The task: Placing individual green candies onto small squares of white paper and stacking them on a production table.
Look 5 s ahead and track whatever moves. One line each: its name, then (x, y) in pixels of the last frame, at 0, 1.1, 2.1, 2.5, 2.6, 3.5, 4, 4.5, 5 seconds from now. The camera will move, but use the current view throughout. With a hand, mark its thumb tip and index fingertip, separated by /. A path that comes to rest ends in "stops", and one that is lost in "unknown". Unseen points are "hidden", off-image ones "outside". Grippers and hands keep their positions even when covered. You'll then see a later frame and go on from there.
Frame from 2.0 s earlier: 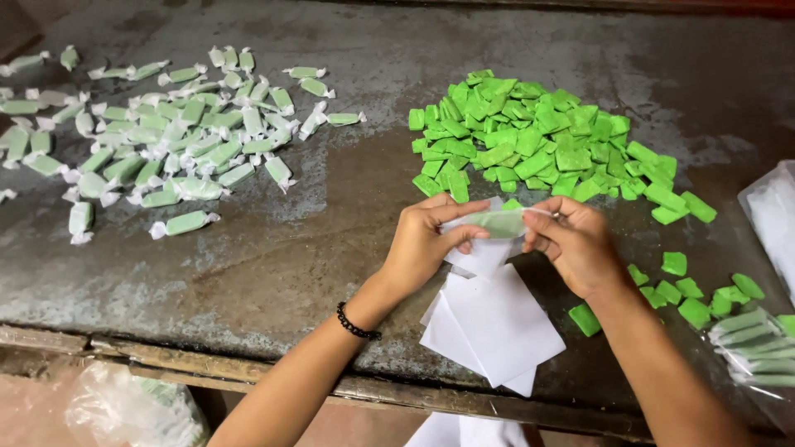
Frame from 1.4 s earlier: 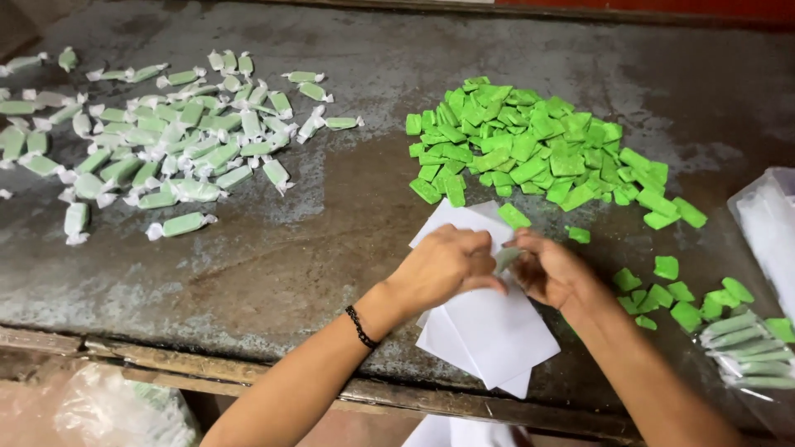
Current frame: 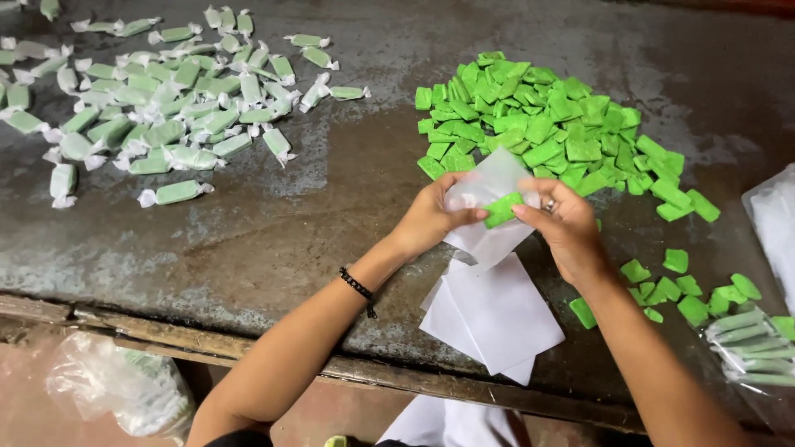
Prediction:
green candy: (502, 210) (494, 202) (491, 222) (505, 210) (507, 216) outside hidden hidden hidden
white paper wrapper: (492, 206) (496, 201) (485, 206) (501, 210) (503, 215) outside hidden hidden hidden
left hand: (489, 216)/(480, 178) (483, 201)/(476, 181) (487, 212)/(468, 160) (491, 222)/(495, 208) (491, 223)/(497, 200) (311, 196)/(235, 150) unknown
right hand: (515, 207)/(526, 177) (513, 207)/(515, 205) (506, 223)/(528, 168) (526, 214)/(528, 208) (526, 211)/(533, 207) (565, 195)/(561, 189) (615, 274)/(616, 281) (545, 246)/(532, 230) (519, 215)/(506, 192)

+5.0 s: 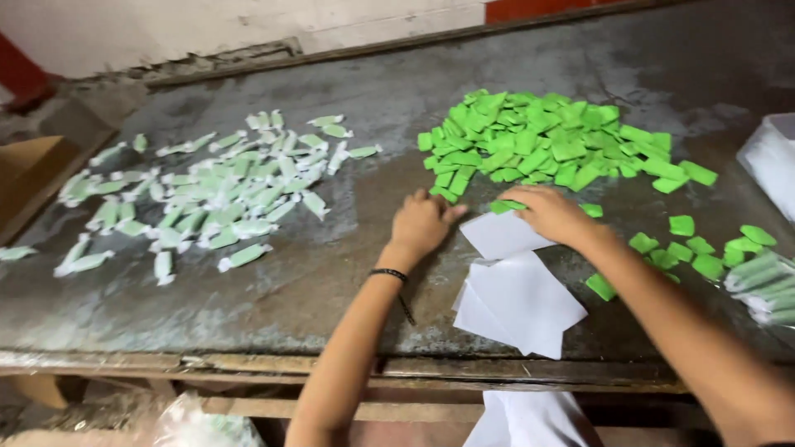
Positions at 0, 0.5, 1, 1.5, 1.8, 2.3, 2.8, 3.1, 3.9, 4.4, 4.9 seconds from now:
green candy: hidden (552, 190) (542, 198) (514, 230) (516, 248) (502, 221) (513, 221) (509, 214) (507, 210) (521, 203) (507, 221)
white paper wrapper: (503, 232) (492, 227) (473, 217) (497, 243) (487, 232) (500, 206) (504, 196) (500, 204) (503, 204) (514, 191) (504, 202)
left hand: (462, 212)/(445, 210) (451, 208)/(455, 211) (445, 179)/(440, 194) (485, 201)/(488, 207) (468, 194)/(472, 203) (502, 206)/(491, 185) (512, 217)/(498, 180) (502, 211)/(491, 189) (503, 206)/(495, 185) (485, 221)/(476, 163) (502, 209)/(486, 175)
right hand: (516, 213)/(500, 198) (552, 196)/(555, 183) (543, 202)/(545, 194) (521, 224)/(519, 219) (518, 245)/(517, 235) (508, 227)/(510, 216) (517, 212)/(557, 157) (518, 216)/(522, 211) (516, 216)/(523, 216) (530, 205)/(531, 201) (515, 220)/(532, 172)

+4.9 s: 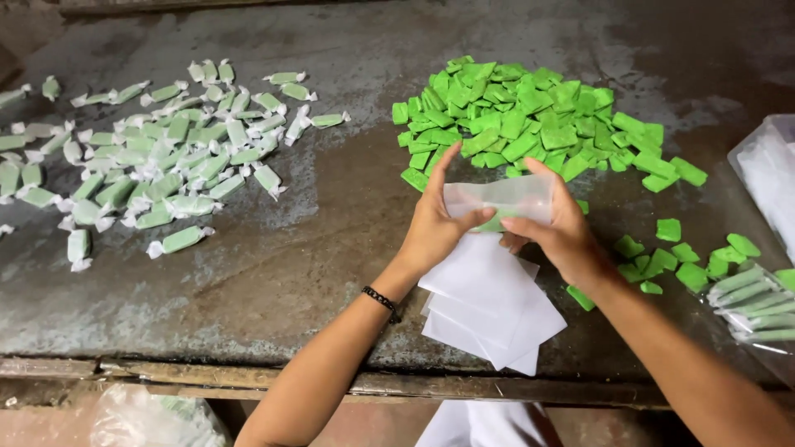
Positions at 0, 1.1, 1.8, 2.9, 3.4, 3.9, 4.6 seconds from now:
green candy: (496, 221) (509, 206) (481, 149) hidden hidden hidden hidden
white paper wrapper: (498, 205) (509, 206) (481, 149) hidden hidden hidden hidden
green candy: hidden hidden hidden (526, 177) (488, 239) (493, 222) (507, 204)
white paper wrapper: hidden (470, 260) (470, 260) (466, 231) (492, 223) (495, 222) (516, 205)
left hand: (493, 209)/(475, 164) (496, 222)/(498, 197) (433, 172)/(438, 157) (440, 209)/(439, 207) (480, 227)/(486, 205) (483, 226)/(482, 187) (449, 188)/(457, 162)
right hand: (506, 221)/(528, 163) (534, 198)/(538, 192) (533, 190)/(521, 196) (537, 189)/(534, 163) (496, 234)/(492, 214) (503, 221)/(508, 216) (516, 205)/(523, 197)

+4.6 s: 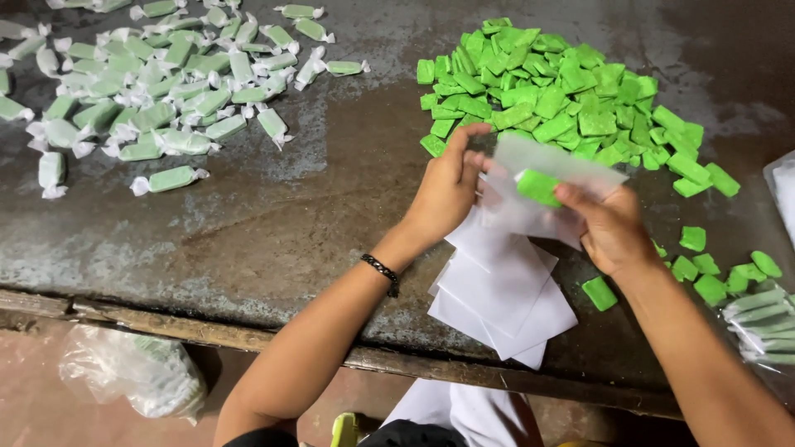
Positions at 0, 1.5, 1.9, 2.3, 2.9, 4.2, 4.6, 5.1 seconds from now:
green candy: (540, 187) (523, 186) (534, 206) (545, 194) (478, 107) hidden hidden hidden
white paper wrapper: (547, 190) (523, 172) (530, 206) (543, 195) (476, 107) hidden hidden hidden
white paper wrapper: hidden hidden hidden hidden (508, 220) (502, 215) (523, 199) (539, 194)
left hand: (482, 161)/(495, 133) (524, 184)/(503, 139) (531, 219)/(538, 198) (526, 205)/(537, 181) (473, 129)/(470, 104) (495, 190)/(494, 187) (519, 212)/(518, 180) (532, 193)/(514, 146)
right hand: (552, 190)/(559, 182) (564, 192)/(571, 140) (554, 200)/(553, 190) (570, 185)/(573, 185) (607, 157)/(605, 157) (547, 205)/(548, 205) (527, 208)/(533, 197) (542, 208)/(559, 155)

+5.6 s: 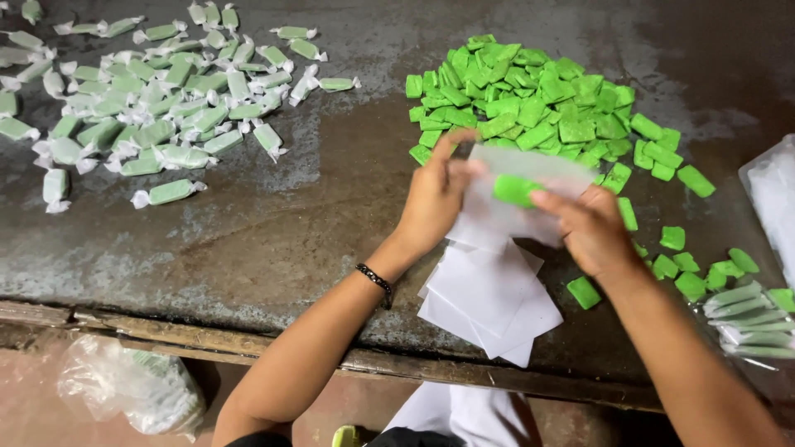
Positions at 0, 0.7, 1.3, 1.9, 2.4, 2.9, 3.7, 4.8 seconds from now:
green candy: (518, 191) (516, 215) (528, 197) outside hidden hidden hidden hidden
white paper wrapper: (524, 194) (519, 207) (547, 195) outside hidden hidden hidden hidden
green candy: hidden hidden hidden hidden (603, 194) (555, 178) (524, 215) (512, 198)
white paper wrapper: hidden hidden (483, 210) (483, 210) (470, 196) (492, 200) (471, 201) (514, 201)
left hand: (480, 177)/(477, 129) (514, 201)/(511, 179) (522, 206)/(514, 209) (450, 137)/(436, 130) (441, 193)/(430, 178) (468, 194)/(475, 191) (455, 169)/(462, 168) (508, 191)/(499, 155)
right hand: (534, 194)/(541, 187) (530, 202)/(530, 188) (551, 183)/(565, 184) (590, 169)/(588, 169) (616, 202)/(612, 188) (579, 179)/(574, 172) (537, 211)/(539, 197) (527, 199)/(528, 189)

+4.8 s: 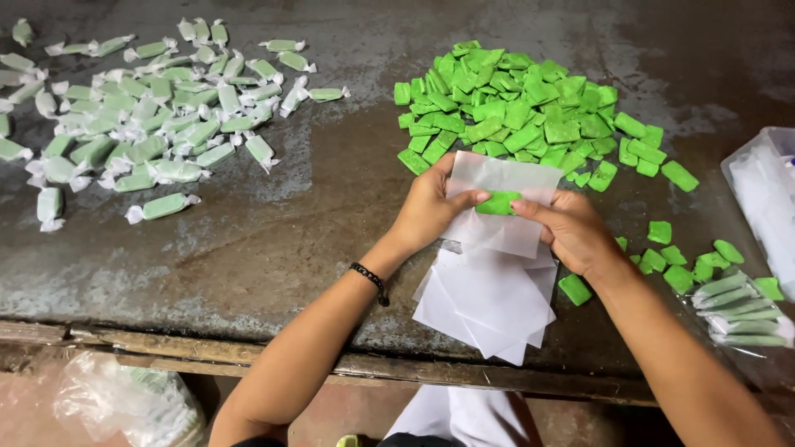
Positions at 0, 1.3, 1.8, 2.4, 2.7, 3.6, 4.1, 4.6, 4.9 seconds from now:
green candy: (498, 202) (505, 211) (515, 198) hidden hidden hidden hidden hidden hidden
green candy: hidden hidden hidden hidden (610, 171) (520, 194) (502, 201) stops
white paper wrapper: hidden hidden (506, 232) (506, 232) (486, 209) (468, 188) (493, 198) (504, 192) (507, 202)
left hand: (494, 195)/(484, 161) (504, 216)/(502, 203) (497, 203)/(488, 217) (457, 162)/(432, 149) (453, 196)/(443, 198) (450, 177)/(438, 174) (500, 201)/(480, 165) stops
right hand: (513, 203)/(514, 193) (520, 204)/(521, 195) (540, 189)/(545, 193) (589, 173)/(585, 156) (615, 175)/(612, 170) (543, 185)/(537, 178) (525, 194)/(531, 161) (528, 200)/(529, 193) (524, 201)/(525, 189)

